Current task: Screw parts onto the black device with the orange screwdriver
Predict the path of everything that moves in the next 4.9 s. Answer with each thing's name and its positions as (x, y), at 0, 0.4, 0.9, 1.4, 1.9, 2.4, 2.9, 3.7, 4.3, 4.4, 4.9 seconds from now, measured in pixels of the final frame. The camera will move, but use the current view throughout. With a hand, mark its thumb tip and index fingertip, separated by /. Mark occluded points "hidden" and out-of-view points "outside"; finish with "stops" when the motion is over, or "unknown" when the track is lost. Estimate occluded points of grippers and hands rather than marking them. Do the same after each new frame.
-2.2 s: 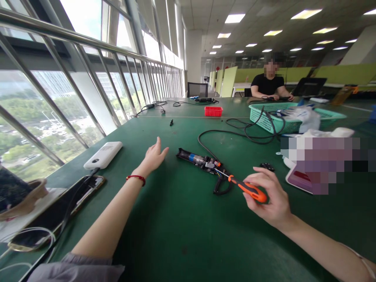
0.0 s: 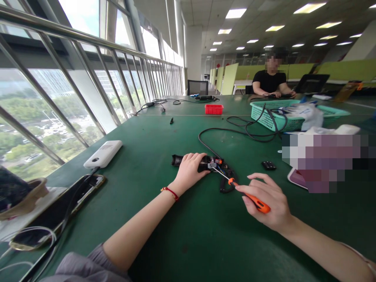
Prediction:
orange and black screwdriver: (249, 196) (250, 194) (250, 194) (249, 188) (250, 192) (251, 192) (247, 190) (245, 196) (249, 186) (248, 190) (249, 196)
right hand: (244, 196)/(238, 192) (246, 194)/(239, 190) (246, 194)/(239, 190) (246, 197)/(250, 186) (244, 194)/(246, 185) (244, 195)/(248, 188) (245, 195)/(248, 189) (242, 198)/(244, 190) (246, 194)/(249, 186) (244, 195)/(247, 187) (242, 198)/(243, 188)

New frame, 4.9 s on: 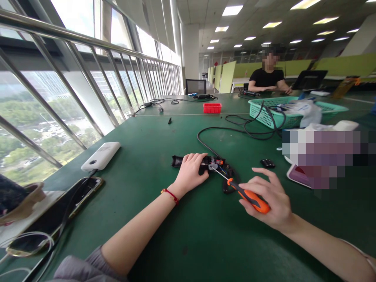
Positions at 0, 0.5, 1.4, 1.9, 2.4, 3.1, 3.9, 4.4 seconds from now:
orange and black screwdriver: (247, 195) (247, 188) (240, 213) (237, 210) (234, 209) (234, 208) (244, 170) (238, 175)
black corded device with open casing: (202, 163) (202, 163) (203, 163) (197, 163) (130, 155) (126, 153) (212, 162) (209, 156)
left hand: (205, 171)/(208, 157) (205, 171)/(208, 156) (209, 169)/(208, 154) (195, 167)/(193, 158) (135, 160)/(124, 162) (120, 160)/(115, 156) (210, 167)/(211, 159) (141, 157)/(150, 148)
right hand: (240, 197)/(241, 188) (244, 195)/(246, 187) (233, 218)/(228, 213) (232, 218)/(226, 212) (231, 218)/(223, 213) (231, 216)/(223, 211) (240, 178)/(238, 167) (234, 184)/(231, 172)

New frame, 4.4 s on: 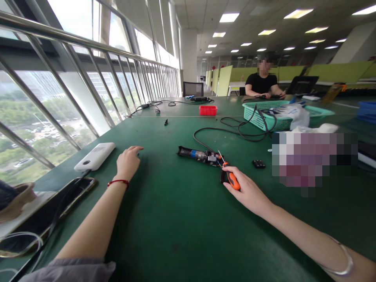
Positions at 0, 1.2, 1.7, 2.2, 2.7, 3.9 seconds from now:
orange and black screwdriver: (230, 175) (229, 175) (226, 181) (226, 181) (226, 182) (239, 180)
left hand: (136, 157)/(145, 149) (173, 174)/(177, 172) (197, 161)/(200, 162) (199, 158)/(200, 162) (200, 161)/(202, 164) (209, 165)/(212, 165)
right hand: (226, 184)/(223, 172) (223, 184)/(221, 173) (221, 191)/(217, 179) (221, 192)/(217, 179) (220, 192)/(217, 179) (232, 181)/(230, 180)

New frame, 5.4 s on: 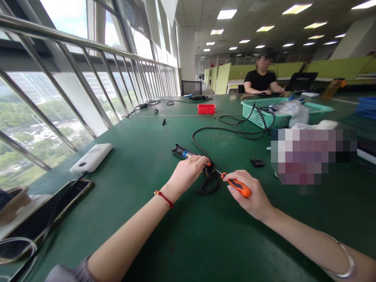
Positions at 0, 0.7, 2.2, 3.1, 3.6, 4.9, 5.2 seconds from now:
orange and black screwdriver: (236, 184) (236, 183) (236, 194) (237, 198) (232, 193) (221, 159) (223, 156)
left hand: (205, 166)/(206, 165) (194, 163)/(201, 151) (157, 158)/(158, 153) (157, 158)/(157, 153) (157, 158)/(158, 153) (168, 159)/(169, 150) (170, 161)/(171, 150)
right hand: (229, 186)/(226, 184) (229, 185)/(226, 183) (230, 198)/(223, 193) (231, 201)/(225, 195) (228, 199)/(218, 190) (221, 149)/(228, 158) (228, 158)/(224, 151)

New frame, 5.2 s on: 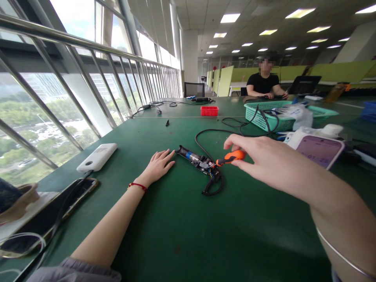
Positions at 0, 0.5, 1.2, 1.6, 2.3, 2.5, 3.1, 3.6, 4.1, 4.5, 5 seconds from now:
orange and black screwdriver: (229, 157) (232, 157) (227, 167) (225, 168) (216, 169) (228, 167) (226, 163) (228, 165) (230, 163) (217, 167) (242, 177)
right hand: (234, 160)/(230, 153) (233, 158)/(231, 154) (222, 163)/(231, 172) (221, 170)/(230, 178) (221, 170)/(223, 178) (233, 173)/(223, 164) (228, 164)/(224, 161) (229, 168)/(228, 166) (236, 164)/(229, 167) (230, 176)/(222, 176) (238, 178)/(236, 170)

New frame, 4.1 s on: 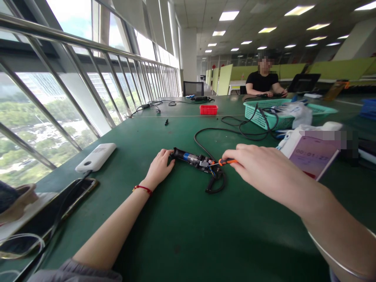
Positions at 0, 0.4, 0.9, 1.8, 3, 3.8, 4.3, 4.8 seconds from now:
orange and black screwdriver: (229, 161) (217, 166) (241, 176) (245, 169) (247, 166) (246, 164) (248, 164) (248, 171)
right hand: (235, 163)/(228, 165) (229, 174)/(221, 175) (237, 176)/(235, 169) (248, 173)/(249, 164) (252, 171)/(254, 159) (252, 169)/(255, 159) (253, 170)/(257, 158) (249, 171)/(251, 163)

